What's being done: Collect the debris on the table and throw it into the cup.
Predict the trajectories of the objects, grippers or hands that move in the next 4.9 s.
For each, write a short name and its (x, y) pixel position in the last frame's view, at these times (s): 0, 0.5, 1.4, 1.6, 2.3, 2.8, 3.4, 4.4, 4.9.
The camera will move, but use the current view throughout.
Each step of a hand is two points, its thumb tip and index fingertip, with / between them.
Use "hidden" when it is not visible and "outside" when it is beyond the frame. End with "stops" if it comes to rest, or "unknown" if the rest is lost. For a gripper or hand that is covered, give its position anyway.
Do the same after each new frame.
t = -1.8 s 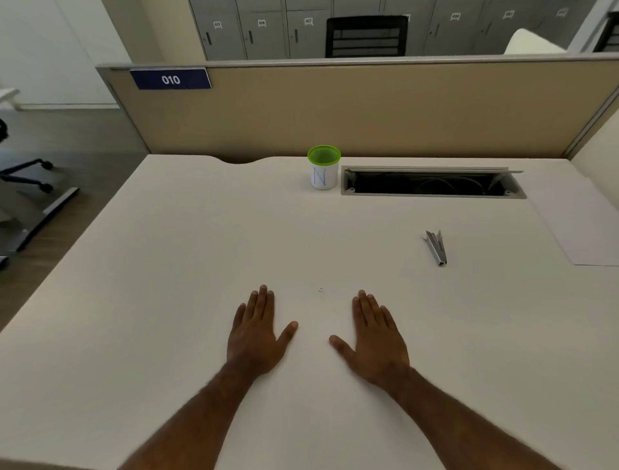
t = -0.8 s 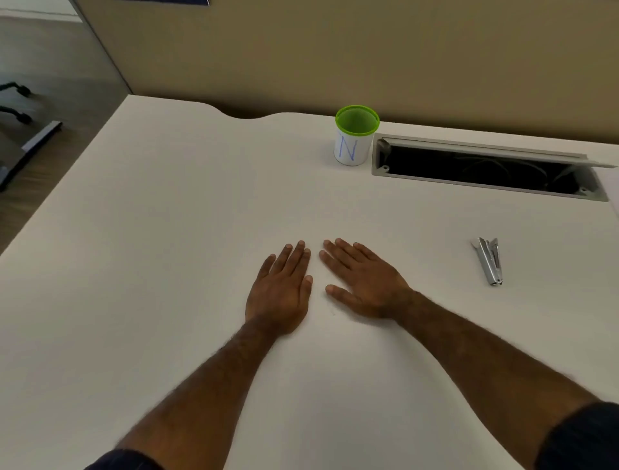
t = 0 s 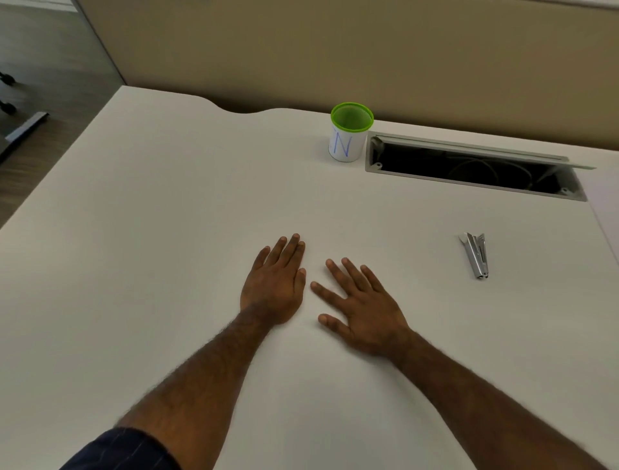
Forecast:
left hand: (301, 269)/(299, 240) (302, 269)/(298, 239) (297, 264)/(294, 236) (291, 257)/(284, 229) (299, 241)/(289, 214) (301, 235)/(291, 208) stops
right hand: (322, 314)/(317, 279) (310, 319)/(344, 280) (328, 283)/(323, 274) (331, 287)/(327, 280) (360, 227)/(367, 243) (365, 99)/(364, 110) (357, 103)/(366, 107) (374, 112)/(368, 104) (332, 241)/(326, 235)

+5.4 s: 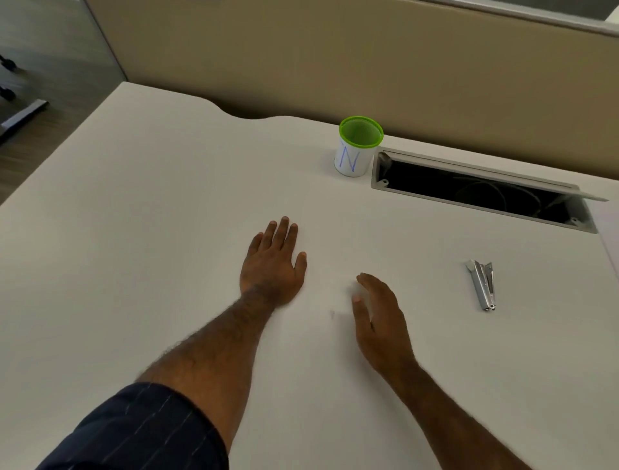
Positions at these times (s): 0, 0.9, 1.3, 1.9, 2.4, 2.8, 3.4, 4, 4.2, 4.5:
small debris bits: (334, 314) (328, 306) (341, 283) (361, 246) (379, 213) (345, 296) stops
right hand: (357, 297)/(357, 278) (322, 313)/(335, 298) (347, 320)/(331, 310) (354, 276)/(358, 290) (378, 210)/(381, 224) (381, 103)/(381, 108) (368, 119)/(366, 120) (395, 110)/(390, 107) (375, 178)/(367, 176) (362, 298)/(357, 291)

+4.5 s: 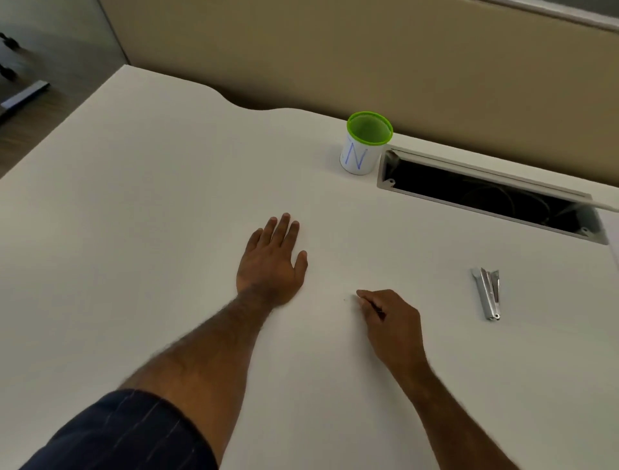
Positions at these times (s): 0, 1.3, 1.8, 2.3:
right hand: (363, 302)/(358, 295) (372, 331)/(360, 314) (393, 150)/(392, 146) (375, 119)/(381, 113)

